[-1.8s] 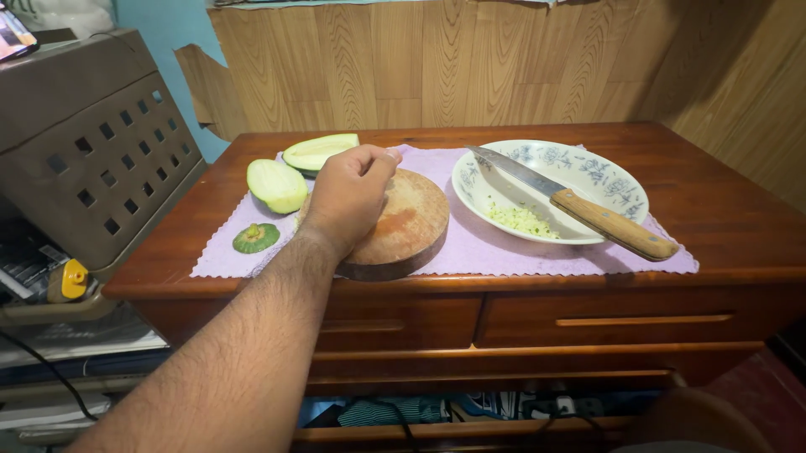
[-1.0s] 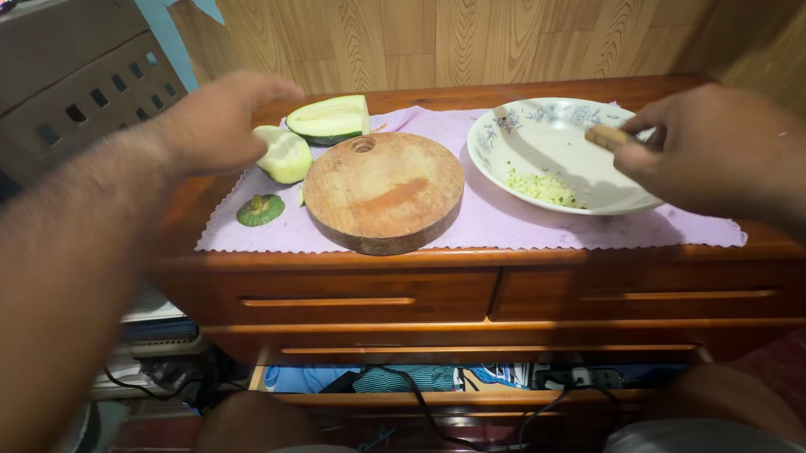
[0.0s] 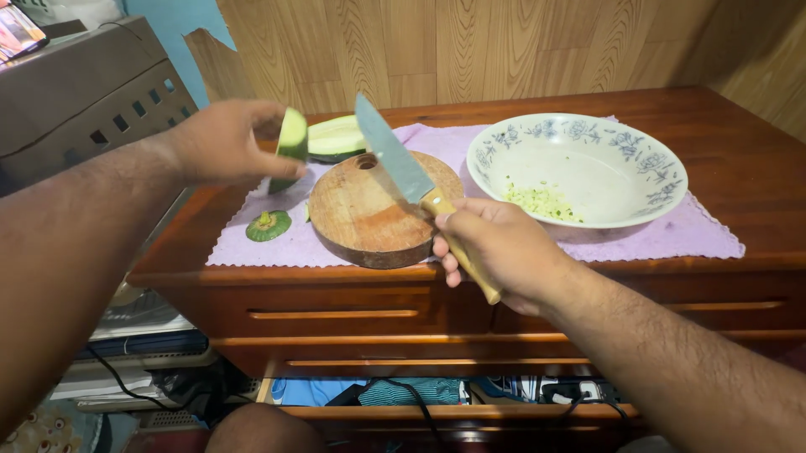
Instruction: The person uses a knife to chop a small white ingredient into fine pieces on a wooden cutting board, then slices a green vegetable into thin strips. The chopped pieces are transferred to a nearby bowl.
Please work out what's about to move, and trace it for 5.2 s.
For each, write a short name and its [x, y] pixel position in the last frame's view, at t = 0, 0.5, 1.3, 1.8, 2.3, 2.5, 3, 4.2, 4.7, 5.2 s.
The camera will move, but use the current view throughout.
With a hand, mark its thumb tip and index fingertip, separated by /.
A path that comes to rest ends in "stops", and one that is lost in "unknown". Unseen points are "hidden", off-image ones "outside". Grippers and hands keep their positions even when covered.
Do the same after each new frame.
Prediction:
kitchen knife with wooden handle: [431, 198] [444, 196] [451, 193] [420, 200] [418, 199] [420, 202] [411, 204] [405, 203] [402, 199] [404, 189]
long tapered zucchini half: [290, 146] [377, 179] [377, 182] [380, 181] [380, 180] [381, 180] [374, 185] stops
left hand: [308, 179]/[300, 128] [402, 215]/[374, 168] [393, 213]/[373, 176] [396, 213]/[378, 174] [399, 213]/[375, 166] [398, 212]/[374, 166] [393, 217]/[375, 168] [386, 215]/[374, 180] stops
right hand: [442, 220]/[433, 229] [457, 213]/[445, 226] [447, 206]/[451, 212] [425, 226]/[443, 222] [418, 222]/[439, 220] [423, 227]/[444, 229] [413, 229]/[436, 233] [409, 235]/[435, 241] [405, 231]/[433, 236] [400, 216]/[420, 222]

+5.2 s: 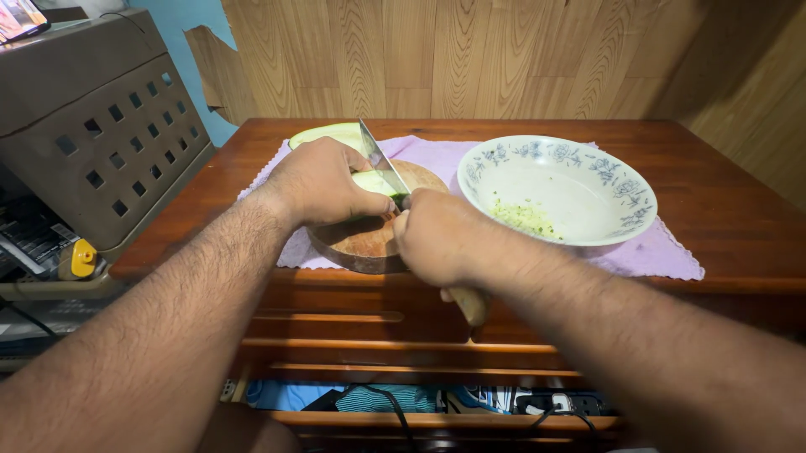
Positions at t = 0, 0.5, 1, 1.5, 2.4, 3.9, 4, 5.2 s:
kitchen knife with wooden handle: [402, 193] [395, 191] [395, 197] [398, 208] [383, 198] [394, 197] [418, 198] [476, 204]
long tapered zucchini half: [371, 184] [365, 188] [365, 194] [353, 192] [337, 189] [324, 178] [268, 183] [258, 197]
left hand: [384, 217]/[369, 182] [381, 216]/[364, 190] [383, 220]/[375, 187] [379, 221]/[375, 187] [378, 220]/[357, 194] [366, 196]/[348, 174] [324, 183]/[306, 159] [246, 171]/[176, 144]
right hand: [396, 219]/[415, 226] [386, 216]/[417, 244] [394, 231]/[423, 243] [397, 232]/[421, 240] [372, 248]/[391, 252] [389, 233]/[418, 254] [418, 208]/[433, 231] [474, 212]/[473, 236]

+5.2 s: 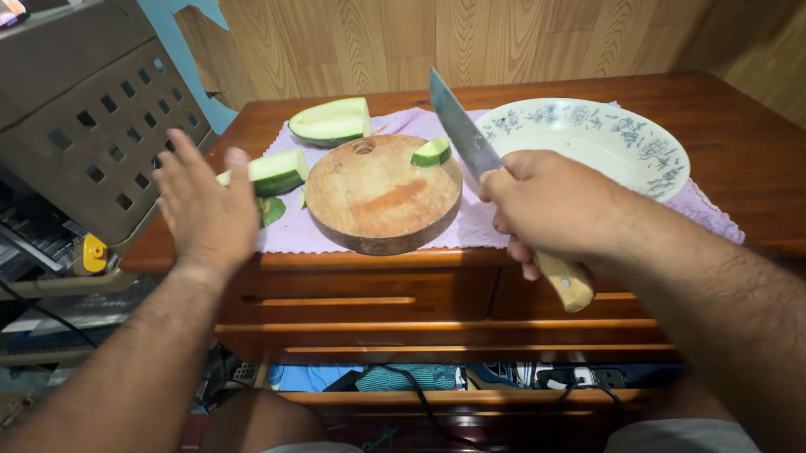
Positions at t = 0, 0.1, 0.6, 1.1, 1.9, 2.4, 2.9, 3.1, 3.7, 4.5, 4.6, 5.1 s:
kitchen knife with wooden handle: [489, 174] [503, 169] [525, 168] [483, 181] [455, 174] [422, 175] [405, 165] [408, 176] [410, 180] [401, 168] stops
small zucchini chunk: [431, 152] [431, 152] [428, 150] [401, 179] [398, 166] [400, 163] [399, 162] [395, 166] [397, 166] [391, 164] stops
left hand: [244, 153]/[169, 129] [254, 128]/[160, 90] [415, 166]/[416, 150] [393, 168]/[390, 155] [405, 182]/[387, 170] [406, 179]/[392, 171] [405, 179]/[392, 175] [403, 179]/[386, 161] [375, 131]/[383, 93] [372, 149]/[380, 116] [372, 149]/[380, 117] [364, 158]/[379, 122]
right hand: [487, 182]/[487, 207] [498, 173]/[497, 197] [524, 167]/[515, 191] [473, 191]/[483, 219] [451, 184]/[463, 176] [432, 207]/[425, 148] [422, 212]/[427, 167] [428, 216]/[427, 170] [430, 214]/[427, 163] [420, 208]/[420, 149] [423, 213]/[417, 146] [421, 221]/[413, 141]

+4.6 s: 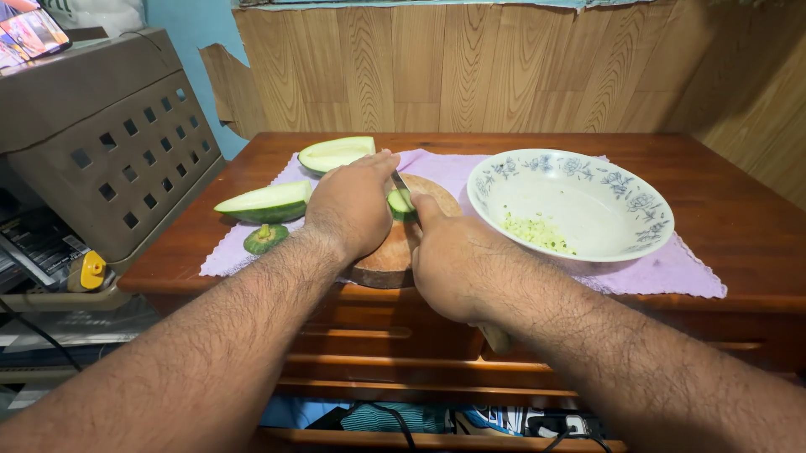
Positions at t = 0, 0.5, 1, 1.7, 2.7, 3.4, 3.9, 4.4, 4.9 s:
kitchen knife with wooden handle: [411, 208] [410, 208] [410, 209] [408, 209] [423, 226] [409, 218] [407, 215] stops
left hand: [382, 188]/[391, 159] [374, 196]/[390, 163] [400, 208]/[395, 203] [402, 211]/[393, 206] [401, 212]/[390, 205] [399, 213]/[394, 208] [397, 210]/[391, 208] [385, 214]/[385, 161] [382, 211]/[386, 174]
right hand: [429, 252]/[426, 189] [427, 260]/[423, 185] [424, 247]/[423, 186] [420, 252]/[418, 180] [446, 267]/[431, 195] [421, 251]/[420, 184] [422, 247]/[420, 183] [417, 244]/[415, 183] [413, 245]/[408, 179]

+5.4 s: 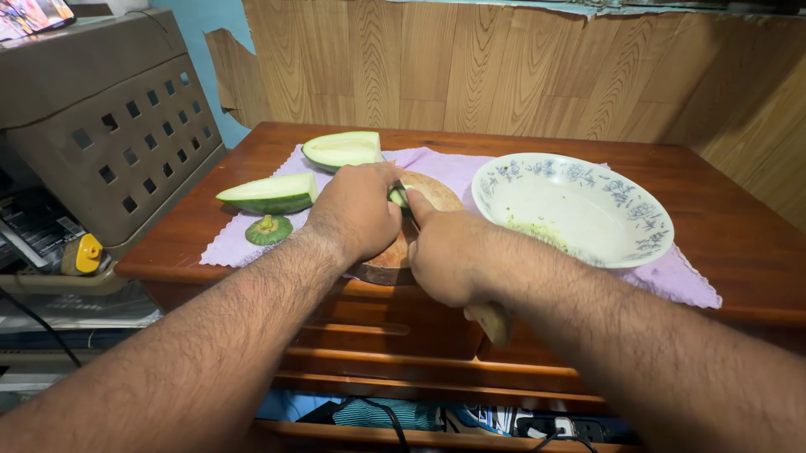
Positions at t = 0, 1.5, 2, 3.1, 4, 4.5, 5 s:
kitchen knife with wooden handle: [408, 211] [415, 212] [431, 206] [415, 212] [408, 211] [405, 217] [405, 219]
left hand: [388, 203]/[400, 174] [396, 202]/[389, 203] [397, 203]/[387, 203] [393, 202]/[387, 200] [372, 195]/[390, 161] [374, 198]/[389, 168] [373, 201]/[390, 172]
right hand: [431, 255]/[422, 181] [428, 242]/[428, 185] [434, 233]/[430, 179] [427, 245]/[424, 186] [416, 237]/[415, 174] [410, 246]/[414, 179] [411, 248]/[416, 181]

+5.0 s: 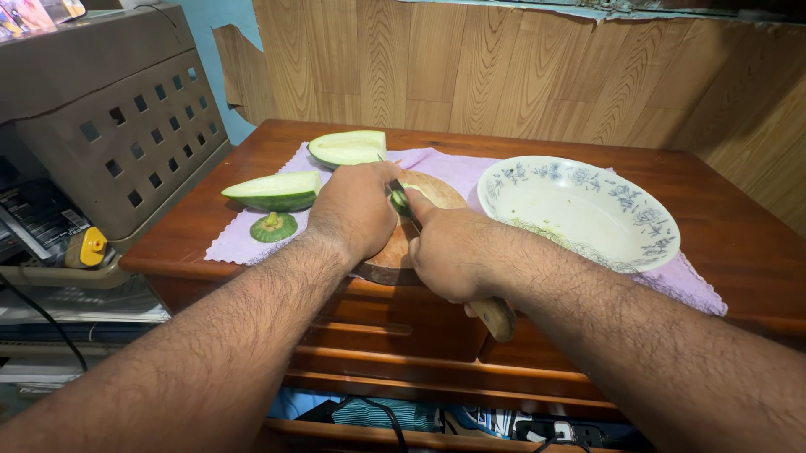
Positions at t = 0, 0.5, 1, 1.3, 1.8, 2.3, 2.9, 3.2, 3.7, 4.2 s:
kitchen knife with wooden handle: [411, 219] [418, 212] [422, 221] [424, 222] [432, 222] [476, 210] [497, 216] [490, 222] [479, 228] [460, 227]
small zucchini chunk: [398, 200] [404, 188] [413, 194] [410, 196] [409, 199] [416, 200] [423, 192] [418, 204] [427, 210] [440, 216]
left hand: [379, 200]/[396, 172] [400, 191]/[395, 157] [407, 207]/[392, 200] [408, 213]/[394, 201] [409, 213]/[392, 200] [431, 220]/[412, 189] [433, 203]/[422, 179] [438, 224]/[420, 204] [437, 220]/[427, 210] [437, 221]/[431, 215]
right hand: [417, 248]/[423, 181] [431, 247]/[428, 177] [438, 253]/[434, 185] [441, 255]/[436, 190] [440, 244]/[434, 195] [477, 224]/[472, 176] [501, 233]/[493, 182] [487, 235]/[487, 195] [482, 240]/[482, 256] [469, 245]/[469, 216]

